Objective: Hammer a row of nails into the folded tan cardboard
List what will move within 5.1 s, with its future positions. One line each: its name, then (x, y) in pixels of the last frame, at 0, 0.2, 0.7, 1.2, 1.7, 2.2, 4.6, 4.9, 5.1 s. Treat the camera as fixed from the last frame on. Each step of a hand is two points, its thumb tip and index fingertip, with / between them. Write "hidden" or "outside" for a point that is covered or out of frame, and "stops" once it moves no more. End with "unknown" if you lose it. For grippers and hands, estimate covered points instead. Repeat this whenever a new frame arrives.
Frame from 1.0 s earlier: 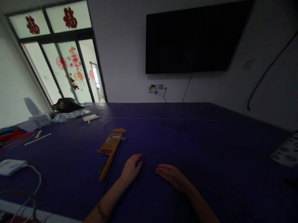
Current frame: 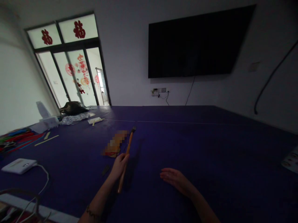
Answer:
wooden-handled hammer: (127, 156) (155, 172) (187, 184) (192, 188) (195, 188) (195, 187) (201, 190) stops
tan cardboard with red stripes: (115, 144) (115, 144) (115, 144) (115, 144) (115, 144) (115, 144) hidden (156, 164) (157, 164)
left hand: (130, 154)/(130, 161) (156, 165)/(158, 174) (188, 177)/(193, 190) (180, 185)/(180, 193) (163, 180)/(163, 186) (163, 181)/(162, 187) unknown
right hand: (167, 174)/(163, 172) (174, 164)/(169, 166) unknown

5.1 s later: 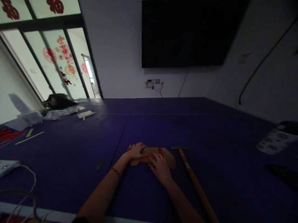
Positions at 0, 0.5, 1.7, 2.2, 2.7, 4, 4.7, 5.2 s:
bunch of steel nails: (100, 164) (100, 164) hidden (125, 167) (131, 172) (129, 173) (130, 175) (131, 176)
left hand: (146, 157)/(147, 147) (140, 150)/(140, 143) unknown
right hand: (150, 164)/(148, 158) (150, 163)/(147, 156) (152, 159)/(151, 152) (150, 161)/(149, 155) (137, 189)/(130, 178) stops

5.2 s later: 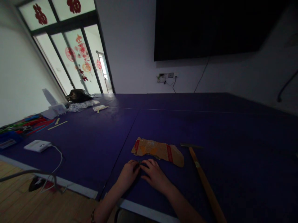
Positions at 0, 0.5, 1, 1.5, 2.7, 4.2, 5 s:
left hand: (137, 168)/(141, 169) (134, 139)/(134, 138) (138, 148)/(137, 142) (137, 147)/(138, 143) (142, 147)/(146, 144) (151, 152)/(157, 153) (151, 153)/(158, 154)
right hand: (142, 178)/(138, 169) (156, 160)/(153, 153) (157, 159)/(153, 156) (157, 159)/(152, 156) (159, 159)/(153, 154) (197, 149)/(198, 158) (196, 151)/(196, 157)

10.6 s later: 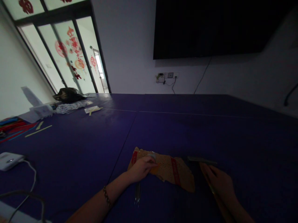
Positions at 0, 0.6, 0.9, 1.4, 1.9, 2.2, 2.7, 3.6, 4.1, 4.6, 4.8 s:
single steel nail: hidden hidden hidden hidden hidden hidden hidden hidden (142, 177) (143, 175) (151, 164)
left hand: (152, 167)/(159, 168) (151, 167)/(159, 168) (152, 167)/(159, 168) (152, 167)/(160, 169) (151, 166)/(158, 167) (144, 160)/(146, 159) (131, 192)/(133, 193) (127, 187)/(129, 189) (142, 180)/(143, 173) (143, 181)/(144, 176) (152, 167)/(152, 167)

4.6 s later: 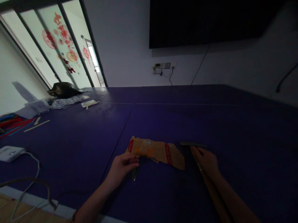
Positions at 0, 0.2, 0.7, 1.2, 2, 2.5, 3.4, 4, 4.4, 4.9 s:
tan cardboard with red stripes: (156, 151) (156, 151) (156, 151) (156, 151) (156, 151) (156, 151) (156, 151) (156, 151) (154, 150) (153, 133)
single steel nail: (139, 159) (146, 150) (162, 149) (161, 145) (161, 146) (163, 156) (162, 157) (159, 154) (148, 134) hidden
left hand: (139, 164)/(140, 160) (147, 152)/(147, 152) (164, 152)/(163, 153) (162, 146)/(160, 147) (163, 148)/(160, 149) (164, 158)/(163, 158) (162, 158)/(162, 161) (159, 156)/(158, 157) (148, 133)/(147, 136) (123, 140)/(122, 147)
right hand: (192, 147)/(194, 157) (192, 147)/(194, 156) (192, 147)/(195, 158) (179, 155)/(178, 160) (161, 165)/(154, 160) (165, 169)/(161, 170) unknown

